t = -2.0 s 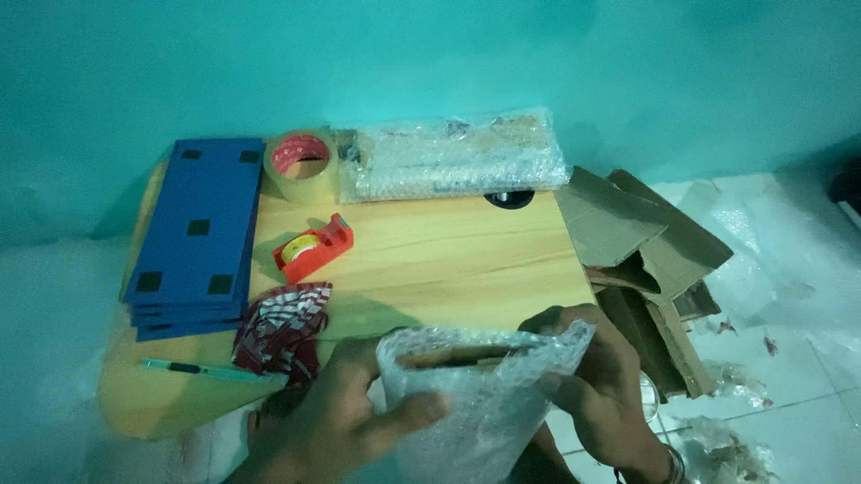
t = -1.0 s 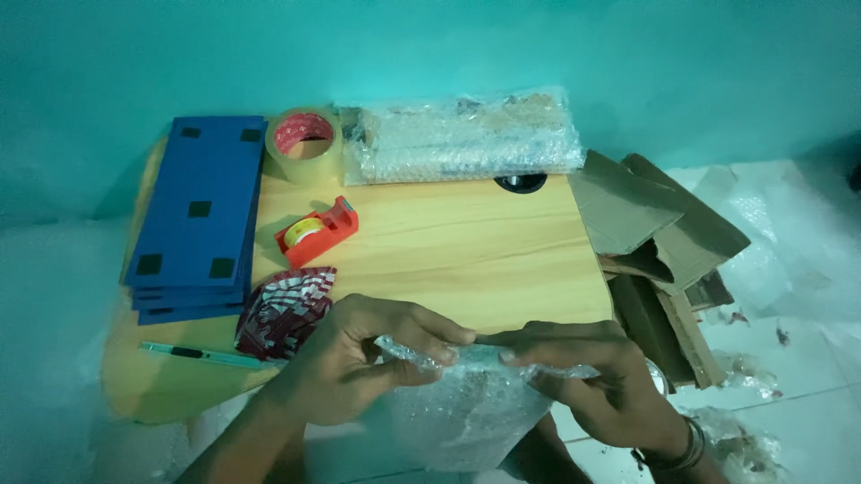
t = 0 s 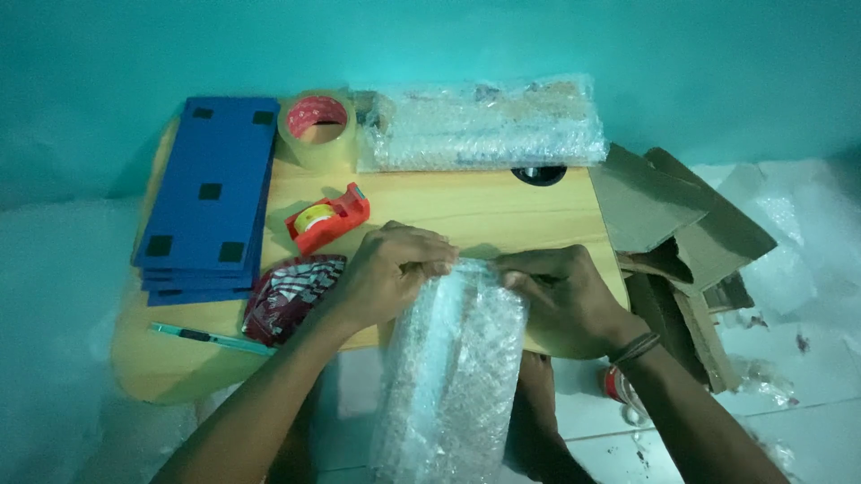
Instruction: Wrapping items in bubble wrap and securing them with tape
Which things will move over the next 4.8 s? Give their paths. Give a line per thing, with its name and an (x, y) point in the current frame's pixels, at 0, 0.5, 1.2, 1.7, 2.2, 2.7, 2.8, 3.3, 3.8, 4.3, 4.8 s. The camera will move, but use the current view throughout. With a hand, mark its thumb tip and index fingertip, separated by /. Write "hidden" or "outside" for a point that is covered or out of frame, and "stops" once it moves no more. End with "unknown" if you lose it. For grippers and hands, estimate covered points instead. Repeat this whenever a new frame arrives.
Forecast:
bubble-wrapped flat package: (453, 374) (443, 381) (444, 383) (443, 384) (444, 378) (447, 388) (446, 391) (445, 393) stops
red tape dispenser: (327, 219) (327, 219) (327, 219) (327, 219) (357, 213) (468, 268) (469, 271) (482, 290) stops
left hand: (447, 257)/(460, 260) (422, 250)/(444, 270) (446, 300)/(419, 292) (427, 296)/(425, 284) (361, 226)/(330, 200) (475, 303)/(456, 267) (473, 304)/(456, 268) (472, 322)/(464, 278) (478, 326)/(472, 273) (469, 319)/(461, 279) (471, 321)/(464, 276)
right hand: (509, 276)/(506, 285) (500, 294)/(489, 279) (507, 301)/(498, 282) (494, 289)/(454, 273) (487, 288)/(464, 281) (492, 284)/(500, 292) (494, 279)/(503, 283) (552, 259)/(540, 229) (512, 333)/(503, 304) (539, 293)/(554, 309) (529, 296)/(546, 301)

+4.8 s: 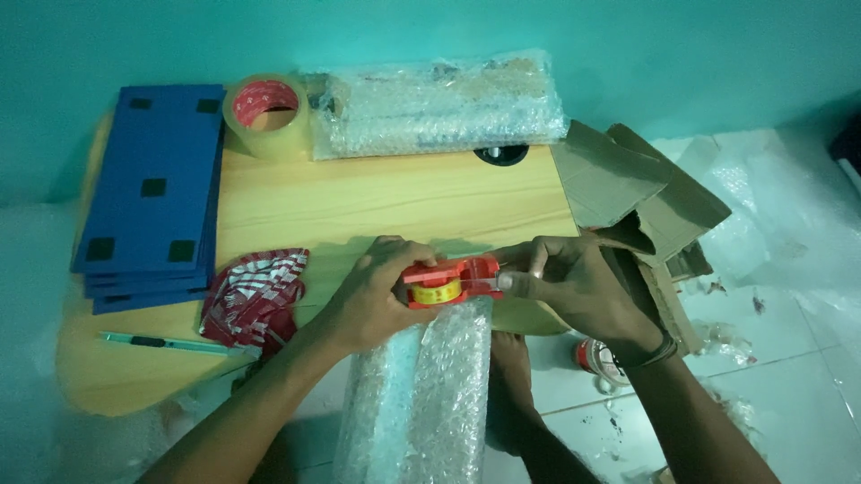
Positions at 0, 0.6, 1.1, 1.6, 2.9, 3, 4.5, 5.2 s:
bubble-wrapped flat package: (417, 387) (418, 386) (418, 385) (418, 363) (424, 375) (423, 378) (443, 389) (427, 386)
red tape dispenser: (451, 282) (451, 282) (449, 286) (338, 181) (342, 203) stops
left hand: (446, 309)/(437, 264) (445, 302)/(437, 257) (442, 314)/(437, 265) (353, 204)/(308, 186) (445, 227)/(423, 210) (443, 240)/(426, 217) (342, 267)/(450, 258) (413, 286)/(436, 257)
right hand: (503, 281)/(519, 286) (557, 241)/(557, 257) (497, 298)/(507, 196) (497, 291)/(483, 217) (494, 289)/(473, 216) (502, 297)/(473, 216) (500, 269)/(459, 257) (493, 283)/(454, 266)

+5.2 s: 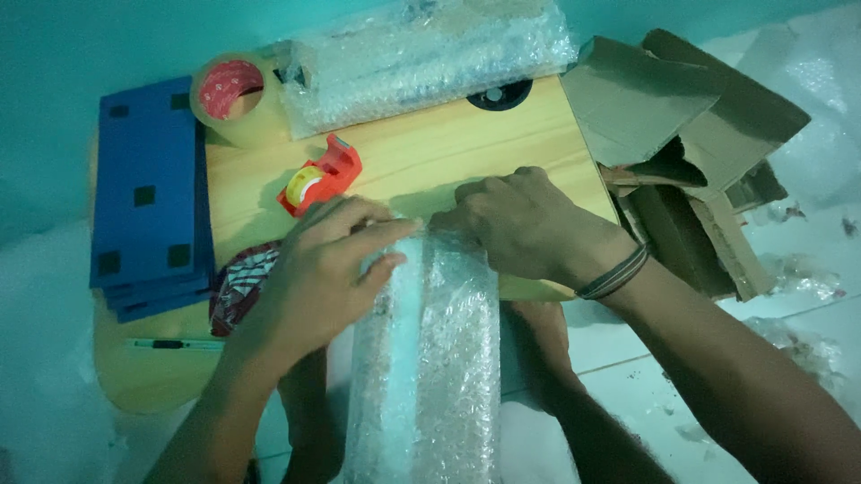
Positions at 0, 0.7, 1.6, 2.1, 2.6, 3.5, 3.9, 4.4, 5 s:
bubble-wrapped flat package: (425, 360) (430, 366) (423, 360) (425, 341) (428, 318) stops
red tape dispenser: (320, 177) (320, 177) (320, 177) (321, 170) (335, 178) (390, 229) (394, 232) (390, 231) (405, 239)
left hand: (394, 260)/(415, 225) (423, 245)/(413, 258) (406, 295)/(419, 277) (329, 203)/(300, 178) (327, 213)/(312, 165) (355, 250)/(370, 199) (353, 254)/(376, 209) (350, 251)/(366, 191) (354, 264)/(377, 200)
right hand: (488, 245)/(444, 231) (486, 235)/(440, 235) (449, 259)/(452, 226) (446, 252)/(447, 216) (457, 192)/(444, 157) (426, 270)/(421, 209) (430, 267)/(441, 260) (473, 251)/(488, 260) (472, 261)/(495, 266)

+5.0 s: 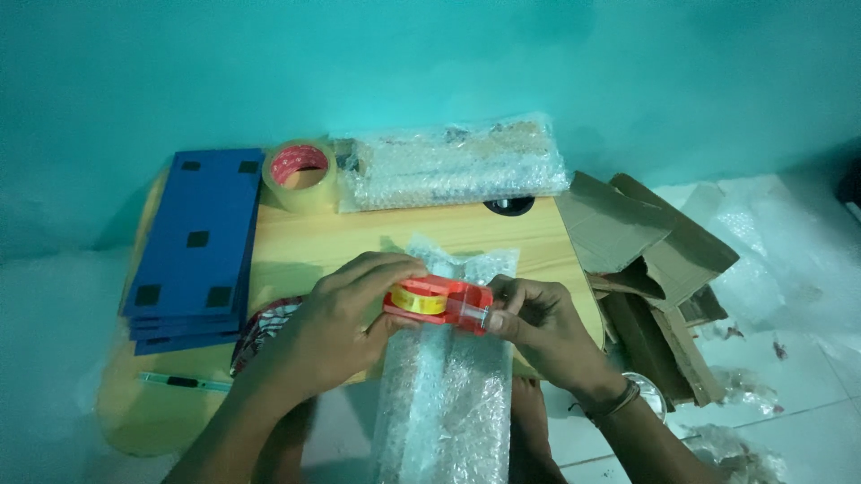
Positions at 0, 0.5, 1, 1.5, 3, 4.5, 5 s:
bubble-wrapped flat package: (447, 376) (447, 376) (447, 376) (447, 376) (447, 382) (445, 356) (476, 331)
red tape dispenser: (437, 301) (396, 275) (350, 260) stops
left hand: (390, 318)/(419, 267) (387, 307)/(382, 253) (343, 288)/(314, 225) (507, 319)/(514, 311) (492, 256)/(485, 261) (407, 281)/(411, 252) (403, 426)/(387, 447)
right hand: (491, 326)/(509, 332) (566, 275)/(552, 277) (540, 301)/(532, 294) (537, 347)/(523, 334) (497, 291)/(502, 264) (514, 287)/(522, 260) (590, 306)/(594, 297)

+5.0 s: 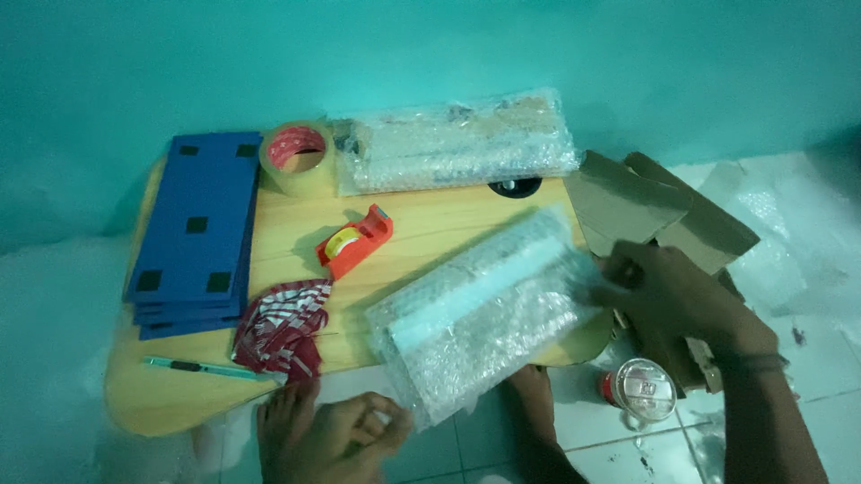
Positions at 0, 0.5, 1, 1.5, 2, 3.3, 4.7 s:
bubble-wrapped flat package: (482, 315) (506, 330) (499, 386) (458, 370) (480, 353) (482, 368) (482, 368)
red tape dispenser: (354, 242) (354, 242) (354, 242) (354, 242) (354, 242) (415, 277) (410, 283)
left hand: (407, 409)/(392, 430) (415, 380)/(427, 385) (396, 347)/(400, 340) (425, 303)/(414, 277) (433, 279)/(422, 249) (387, 285)/(414, 252) (396, 288)/(408, 246)
right hand: (600, 289)/(604, 280) (615, 362)/(678, 299) (558, 311)/(605, 250) (502, 307)/(510, 281) (501, 255)/(509, 200) (429, 288)/(441, 269) (478, 288)/(498, 302)

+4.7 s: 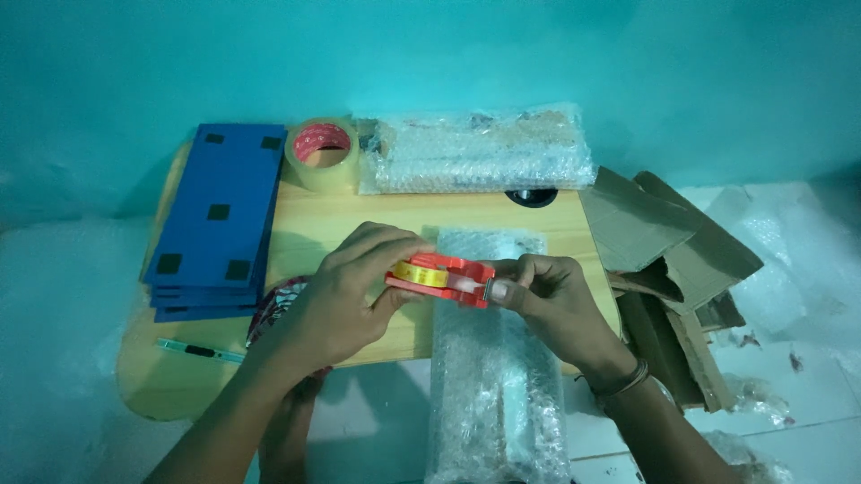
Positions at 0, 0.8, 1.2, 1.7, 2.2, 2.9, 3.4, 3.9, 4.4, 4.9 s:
bubble-wrapped flat package: (495, 366) (495, 366) (495, 366) (495, 366) (495, 366) (501, 343) (508, 337) (514, 340) (508, 348) (491, 380)
red tape dispenser: (440, 278) (357, 246) (378, 240) stops
left hand: (414, 286)/(429, 245) (348, 270)/(342, 227) (395, 266)/(384, 207) (507, 287)/(503, 278) (477, 248)/(482, 245) (475, 256)/(428, 232) (492, 277)/(439, 227) (497, 273)/(442, 231) (498, 282)/(446, 231) (473, 322)/(480, 328)
right hand: (494, 290)/(512, 306) (549, 265)/(535, 262) (528, 281)/(517, 263) (521, 278)/(509, 276) (496, 294)/(513, 234) (515, 251)/(525, 241) (515, 280)/(527, 278) (525, 297)/(530, 282) (508, 290)/(513, 290) (497, 356)/(496, 344)

